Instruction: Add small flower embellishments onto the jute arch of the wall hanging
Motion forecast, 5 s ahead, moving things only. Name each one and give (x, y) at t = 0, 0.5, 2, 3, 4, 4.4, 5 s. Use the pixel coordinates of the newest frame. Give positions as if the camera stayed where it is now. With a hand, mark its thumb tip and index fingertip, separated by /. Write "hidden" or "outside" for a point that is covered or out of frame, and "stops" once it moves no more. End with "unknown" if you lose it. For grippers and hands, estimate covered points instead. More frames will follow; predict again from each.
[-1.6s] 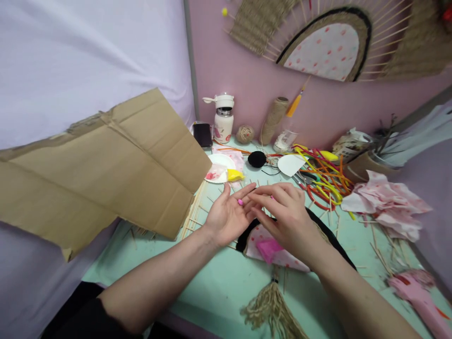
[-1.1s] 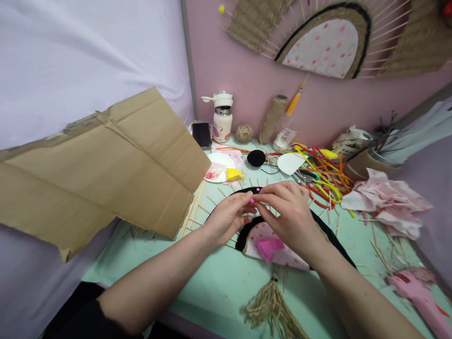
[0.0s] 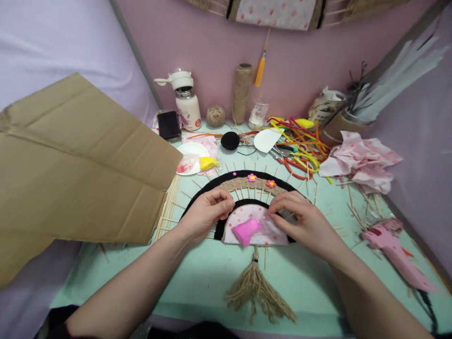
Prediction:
small pink clay ball: hidden (247, 248) hidden (215, 192) stops
left hand: (238, 200)/(232, 206) (255, 253)/(253, 255) (248, 217)/(248, 219) (192, 172)/(218, 165) (175, 168)/(212, 163) (179, 169)/(216, 164) (192, 175)/(219, 170)
right hand: (272, 212)/(269, 217) (265, 216)/(263, 220) (281, 203)/(272, 206) (215, 216)/(208, 184) (205, 241)/(197, 192) (206, 236)/(199, 188) (212, 232)/(203, 186)

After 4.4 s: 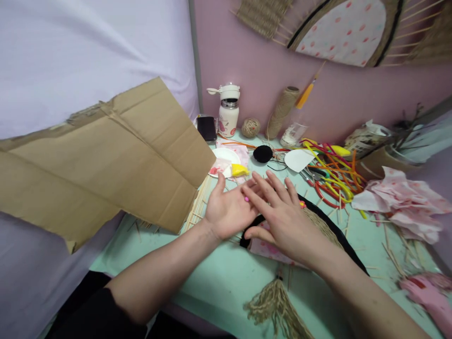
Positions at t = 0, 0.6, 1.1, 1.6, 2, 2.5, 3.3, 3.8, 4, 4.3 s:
small pink clay ball: (246, 199) (247, 200) (246, 199) (240, 204) (236, 209) (243, 215) hidden hidden hidden (268, 188)
left hand: (223, 170)/(258, 172) (231, 178)/(259, 178) (227, 174)/(257, 173) (223, 171)/(258, 173) (228, 176)/(260, 177) (231, 180)/(262, 185) (221, 171)/(246, 171) (224, 170)/(247, 172) stops
right hand: (239, 239)/(239, 191) (247, 236)/(244, 190) (243, 237)/(240, 194) (244, 231)/(238, 196) (253, 214)/(244, 191) (242, 213)/(241, 218) (270, 183)/(268, 187) (269, 185)/(266, 189) (270, 184)/(267, 186) (281, 192)/(271, 187)

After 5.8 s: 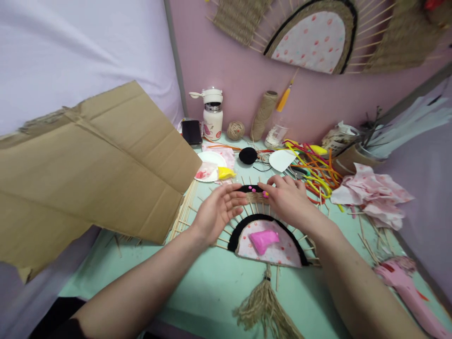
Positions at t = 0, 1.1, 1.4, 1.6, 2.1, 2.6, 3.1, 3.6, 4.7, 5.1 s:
left hand: (230, 186)/(241, 187) (272, 255)/(269, 226) (272, 254)/(268, 226) (272, 254)/(268, 227) (276, 256)/(268, 227) (240, 194)/(249, 196) (213, 178)/(243, 183) (201, 171)/(232, 171) (208, 175)/(237, 175) (207, 176)/(236, 175)
right hand: (267, 192)/(258, 185) (256, 188)/(254, 191) (256, 187)/(255, 192) (254, 187)/(254, 192) (257, 187)/(255, 188) (256, 185)/(254, 189) (229, 213)/(223, 211) (222, 233)/(217, 202) (225, 233)/(219, 198) (223, 239)/(215, 202)

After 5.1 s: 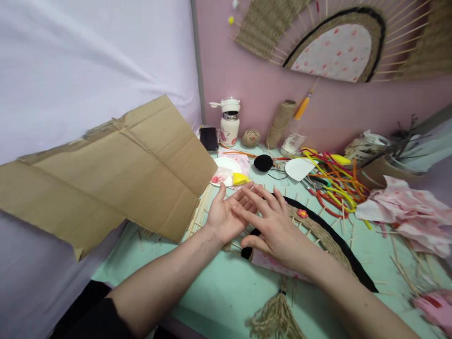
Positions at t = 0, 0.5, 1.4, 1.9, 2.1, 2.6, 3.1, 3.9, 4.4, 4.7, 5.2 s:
plastic bag of pink clay: (279, 250) (279, 250) (279, 250) (279, 250) (279, 250) (279, 250) (279, 250) (279, 250) (280, 241) (263, 210) (270, 218)
small pink clay ball: hidden (245, 214) hidden hidden hidden (269, 197) stops
left hand: (224, 181)/(252, 181) (230, 183)/(259, 186) (230, 187)/(249, 189) (230, 187)/(250, 189) (230, 187)/(250, 188) (231, 187)/(250, 188) (232, 187)/(250, 189) (261, 204)/(264, 203) (284, 246)/(285, 235) (273, 217)/(268, 210) (274, 224)/(274, 216)
right hand: (238, 243)/(232, 207) (249, 212)/(241, 215) (270, 193)/(267, 196) (269, 193)/(266, 197) (270, 193)/(266, 196) (283, 202)/(271, 194) (281, 206)/(268, 197) (290, 198)/(284, 189) (309, 196)/(302, 181) (313, 198)/(304, 196) (296, 197)/(287, 197)

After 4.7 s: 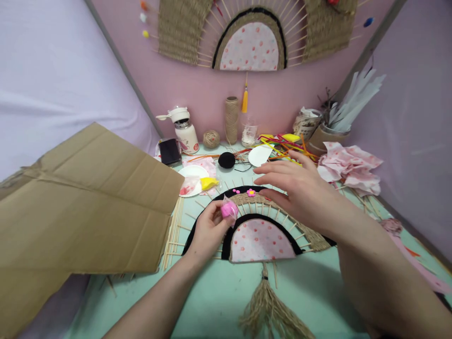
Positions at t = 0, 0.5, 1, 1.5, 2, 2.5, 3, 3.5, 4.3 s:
plastic bag of pink clay: (228, 210) (235, 216) (228, 213) (224, 215) (225, 214) (228, 216) (246, 240) stops
small pink clay ball: hidden hidden hidden hidden hidden hidden (245, 196) (229, 213) (227, 215)
left hand: (237, 214)/(232, 209) (239, 220)/(238, 212) (235, 215)/(232, 209) (233, 216)/(230, 207) (231, 215)/(230, 209) (232, 218)/(233, 212) (253, 248)/(251, 233) (228, 210)/(236, 215) (223, 209)/(225, 214)
right hand: (260, 186)/(255, 186) (253, 188)/(247, 190) (237, 210)/(228, 213) (232, 207)/(222, 210) (234, 209)/(229, 212) (240, 211)/(237, 215) (245, 198)/(249, 200) (229, 215)/(227, 216) (230, 214)/(223, 213)

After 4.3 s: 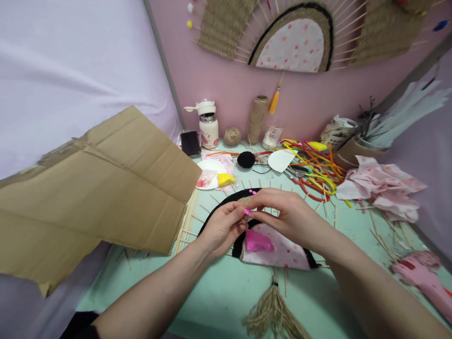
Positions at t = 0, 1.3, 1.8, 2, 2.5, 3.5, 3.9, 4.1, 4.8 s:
plastic bag of pink clay: (259, 242) (259, 242) (259, 242) (259, 242) (259, 242) (258, 236) (265, 250) (266, 254) (266, 254)
small pink clay ball: (247, 212) (241, 210) (242, 212) (251, 219) hidden hidden hidden (246, 224) (232, 209)
left hand: (246, 205)/(244, 212) (245, 202)/(245, 210) (247, 204)/(249, 199) (253, 213)/(250, 201) (256, 215)/(260, 212) (263, 239)/(265, 233) (277, 263)/(271, 240) (268, 227)/(265, 207) (218, 189)/(240, 187)
right hand: (251, 212)/(243, 210) (300, 179)/(291, 180) (291, 200)/(285, 202) (293, 212)/(287, 211) (291, 236)/(289, 242) (274, 233)/(270, 238) (302, 224)/(285, 224) (303, 217)/(289, 217) (246, 219)/(234, 200)

